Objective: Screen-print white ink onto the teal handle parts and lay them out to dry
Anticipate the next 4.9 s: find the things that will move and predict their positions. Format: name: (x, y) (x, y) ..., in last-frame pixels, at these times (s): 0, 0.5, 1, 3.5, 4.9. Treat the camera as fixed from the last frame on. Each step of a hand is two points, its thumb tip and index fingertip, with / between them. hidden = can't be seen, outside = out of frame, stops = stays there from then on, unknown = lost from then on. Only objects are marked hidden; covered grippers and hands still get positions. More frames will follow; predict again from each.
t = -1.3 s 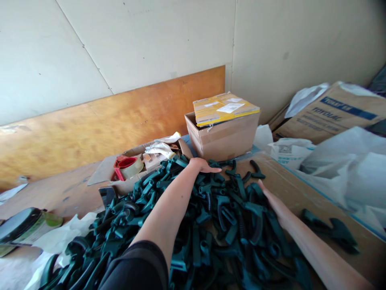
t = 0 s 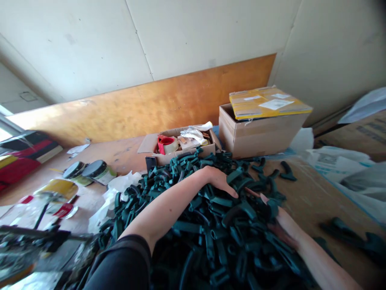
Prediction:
pile of teal handles: (208, 222) (183, 238) (186, 239) (176, 255) (188, 233)
left hand: (238, 199)/(231, 187) (169, 254)/(167, 221) outside/(132, 242) (186, 260)/(187, 245) outside
right hand: (257, 196)/(248, 191) (190, 255)/(190, 218) outside/(127, 276) outside/(216, 250) unknown

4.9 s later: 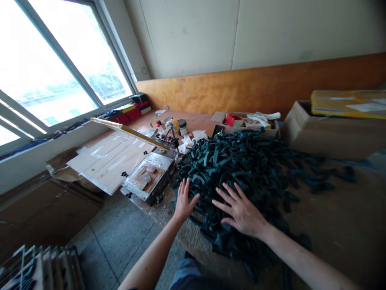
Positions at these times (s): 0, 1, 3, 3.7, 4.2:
green mesh printing screen: (130, 134) (130, 134) (130, 167) (136, 170) (138, 171)
small ink squeegee: (170, 129) (170, 129) (170, 129) (146, 161) (136, 169)
left hand: (197, 196)/(189, 180) (134, 210)/(140, 206) (121, 166)/(129, 164) (125, 169)/(132, 166) (125, 169)/(132, 166)
right hand: (224, 216)/(214, 201) (168, 179)/(167, 178) (148, 155)/(150, 146) (149, 163)/(149, 163) (139, 171)/(138, 175)

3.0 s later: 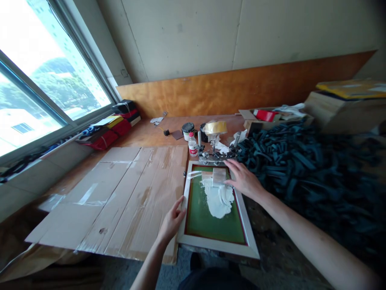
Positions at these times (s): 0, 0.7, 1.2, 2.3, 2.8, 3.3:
green mesh printing screen: (215, 205) (213, 207) (213, 206) (222, 148) stops
small ink squeegee: (219, 177) (221, 187) (228, 206) hidden hidden hidden
teal handle: hidden hidden hidden (222, 202) (199, 206) (172, 210)
left hand: (187, 210)/(183, 200) (186, 210)/(184, 201) (185, 210)/(184, 201) (170, 150)/(182, 152) unknown
right hand: (228, 178)/(225, 163) (223, 189)/(222, 188) (230, 208)/(229, 213) (231, 195)/(236, 197) (240, 201)/(235, 198) (250, 191)/(248, 191)

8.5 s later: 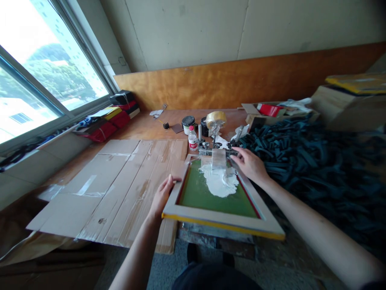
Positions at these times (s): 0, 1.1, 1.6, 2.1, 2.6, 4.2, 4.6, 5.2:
green mesh printing screen: hidden (226, 141) (226, 141) (213, 199) (212, 199) (224, 141) (224, 141) (215, 200)
small ink squeegee: (219, 160) (219, 160) (219, 160) (219, 160) (222, 194) hidden hidden (217, 167)
teal handle: hidden hidden (218, 199) hidden hidden hidden (152, 213) (152, 213)
teal handle: hidden hidden hidden hidden hidden (264, 216) (234, 192) hidden
right hand: (232, 158)/(231, 151) (264, 206)/(255, 202) (230, 200)/(216, 196) (231, 171)/(231, 161) (226, 200)/(225, 204) (269, 212)/(262, 207) (238, 191)/(238, 191) (238, 176)/(236, 169)

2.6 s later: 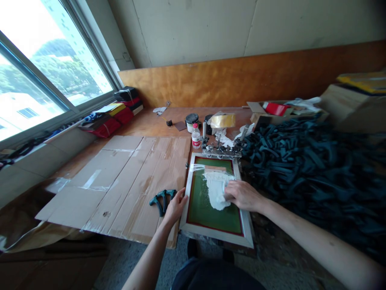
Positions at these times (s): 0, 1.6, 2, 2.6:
green mesh printing screen: (215, 197) (229, 139) (229, 139) (217, 198)
small ink squeegee: (228, 192) hidden hidden (221, 165)
teal handle: hidden (267, 215) (238, 190) hidden
right hand: (230, 198)/(229, 202) (272, 211)/(265, 206) (242, 190)/(242, 189) (243, 174)/(241, 167)

